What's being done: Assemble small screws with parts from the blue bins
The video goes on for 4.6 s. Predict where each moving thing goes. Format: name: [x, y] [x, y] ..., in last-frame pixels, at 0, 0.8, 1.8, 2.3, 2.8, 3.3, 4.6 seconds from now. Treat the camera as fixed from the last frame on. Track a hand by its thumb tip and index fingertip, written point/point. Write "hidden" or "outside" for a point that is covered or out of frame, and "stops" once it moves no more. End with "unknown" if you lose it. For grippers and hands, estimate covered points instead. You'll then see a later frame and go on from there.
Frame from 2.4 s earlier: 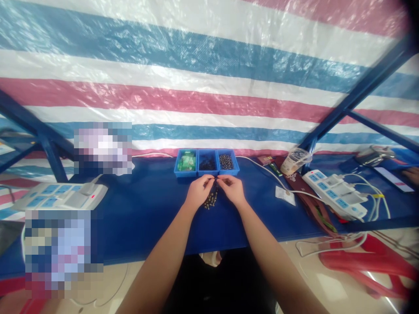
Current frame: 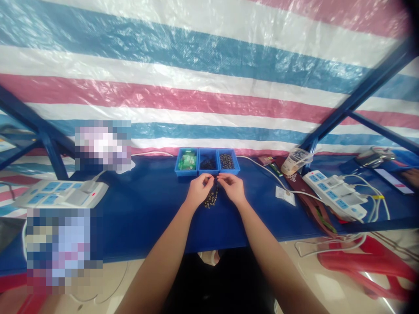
left hand: [212, 179]/[213, 179] [204, 174]/[204, 176] [206, 176]/[206, 170] [207, 171]/[205, 168] [207, 172]/[205, 167] [205, 173]/[203, 168] [202, 180]/[205, 176]
right hand: [219, 180]/[219, 175] [219, 171]/[218, 169] [220, 179]/[219, 177] [220, 180]/[218, 174] [215, 180]/[215, 179] [217, 184]/[216, 185] [222, 182]/[220, 178]

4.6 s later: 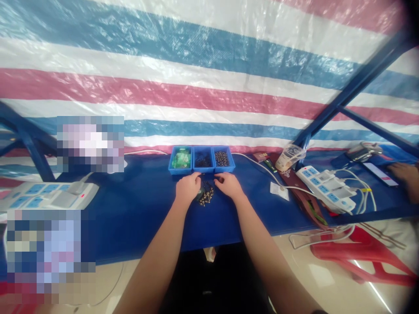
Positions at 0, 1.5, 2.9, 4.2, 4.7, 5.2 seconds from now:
left hand: [197, 179]/[199, 174] [207, 180]/[208, 176] stops

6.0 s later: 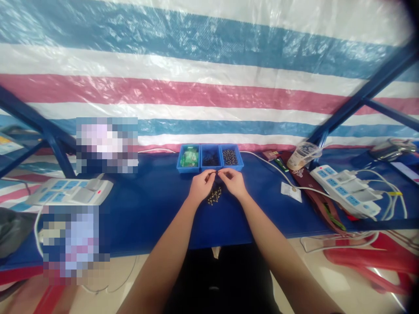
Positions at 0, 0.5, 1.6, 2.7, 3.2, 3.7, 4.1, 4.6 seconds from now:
small black screw: [217, 172] [216, 171] [216, 172] [216, 172] [216, 172] [219, 164] hidden hidden
right hand: [221, 173]/[219, 173] [220, 174]/[219, 172] [220, 174]/[219, 175] [220, 174]/[219, 174] [219, 174]/[219, 173] [221, 167]/[220, 164] [225, 177]/[226, 176] [219, 175]/[218, 170]

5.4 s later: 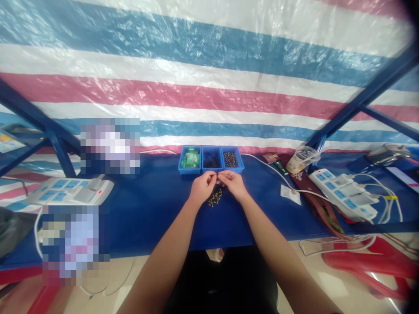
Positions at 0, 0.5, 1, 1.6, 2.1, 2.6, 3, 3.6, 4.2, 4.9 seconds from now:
right hand: [220, 176]/[219, 174] [219, 177]/[219, 174] [221, 176]/[220, 173] [221, 176]/[220, 173] [221, 176]/[220, 173] [221, 175]/[221, 173] [221, 176]/[220, 173] [220, 176]/[220, 174] [219, 177]/[219, 173] [219, 170]/[219, 162]

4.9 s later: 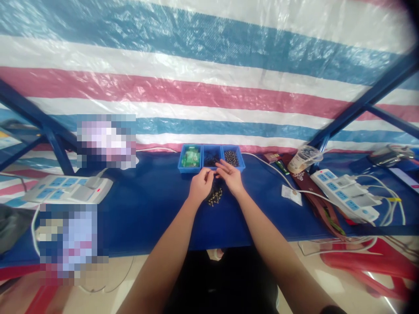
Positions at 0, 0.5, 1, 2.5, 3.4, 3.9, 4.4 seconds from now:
small black screw: hidden hidden [215, 181] [218, 172] stops
right hand: [219, 170]/[220, 161] [215, 183]/[213, 180] [218, 183]/[215, 181] [222, 174]/[220, 172] stops

